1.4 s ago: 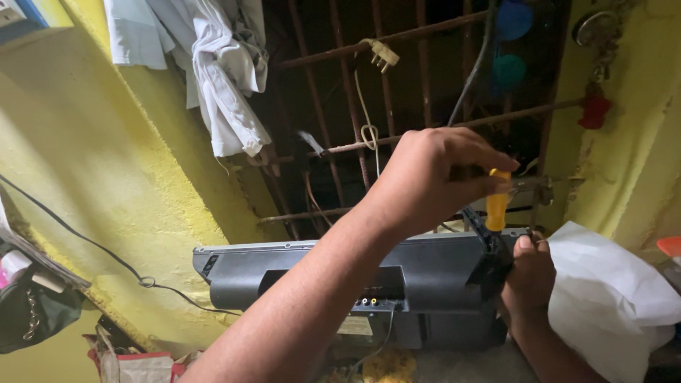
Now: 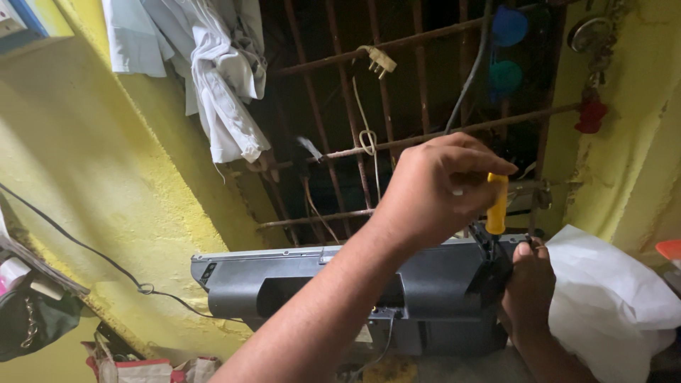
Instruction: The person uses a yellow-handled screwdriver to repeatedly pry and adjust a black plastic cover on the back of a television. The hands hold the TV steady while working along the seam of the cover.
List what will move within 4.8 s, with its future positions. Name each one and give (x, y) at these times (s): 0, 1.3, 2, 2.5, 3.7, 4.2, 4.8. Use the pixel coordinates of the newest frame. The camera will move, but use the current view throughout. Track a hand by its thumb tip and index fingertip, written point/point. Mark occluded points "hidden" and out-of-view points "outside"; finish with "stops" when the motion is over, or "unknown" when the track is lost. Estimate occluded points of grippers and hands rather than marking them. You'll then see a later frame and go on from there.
left hand: (500, 188)/(513, 166) (508, 190)/(509, 168) (514, 195)/(515, 184) (502, 199)/(502, 186) (517, 200)/(518, 180) (532, 206)/(529, 190) (513, 207)/(511, 176)

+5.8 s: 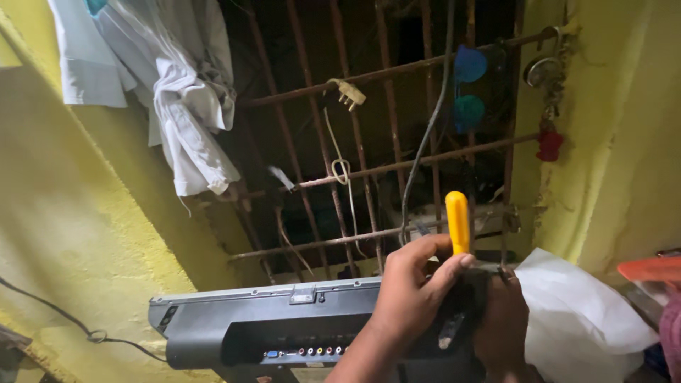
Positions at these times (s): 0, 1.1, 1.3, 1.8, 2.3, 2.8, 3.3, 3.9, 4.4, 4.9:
yellow-handled screwdriver: (460, 234) (482, 232) (474, 229) (451, 239) (451, 242) (468, 246) (460, 248) (455, 239) (448, 238) (449, 243)
left hand: (470, 259)/(460, 245) (431, 260)/(436, 243) (421, 275)/(417, 260) (442, 341)/(428, 303) (441, 344)/(427, 306) (439, 345)/(427, 309) (437, 343)/(424, 305) (440, 343)/(427, 304) stops
right hand: (478, 289)/(475, 275) (487, 232)/(470, 225) (476, 235)/(463, 229) (451, 254)/(451, 239) (445, 265)/(433, 205) (471, 231)/(471, 209) (465, 221)/(458, 207) (458, 208)/(447, 207) (434, 218)/(430, 201) (439, 217)/(446, 211)

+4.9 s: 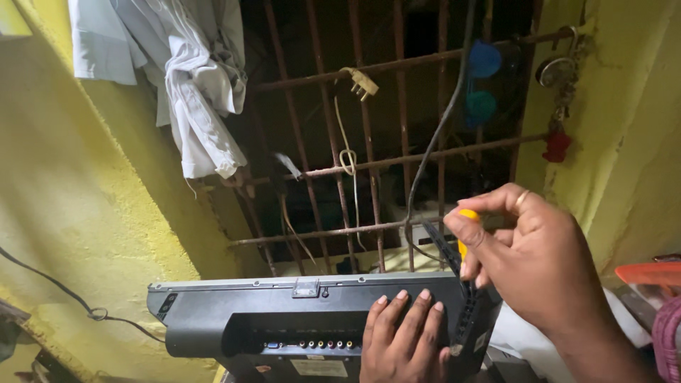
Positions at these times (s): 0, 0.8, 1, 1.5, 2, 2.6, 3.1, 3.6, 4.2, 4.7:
yellow-handled screwdriver: (465, 244) (470, 244) (470, 240) (483, 243) (476, 241) (477, 234) (472, 240) (481, 245) (463, 238) (455, 236)
left hand: (447, 343)/(437, 305) (445, 345)/(436, 307) (445, 344)/(435, 305) (445, 343)/(435, 306) (445, 345)/(434, 306) (445, 344)/(433, 306) (447, 347)/(434, 307) (447, 345)/(435, 307) (446, 345)/(433, 307) (436, 350)/(424, 310)
right hand: (456, 217)/(463, 211) (456, 218)/(467, 207) (476, 211)/(461, 209) (472, 208)/(485, 202) (484, 208)/(473, 204) (490, 203)/(471, 200) (463, 214)/(467, 183) (470, 210)/(488, 203) (459, 212)/(457, 199) (457, 205)/(447, 194)

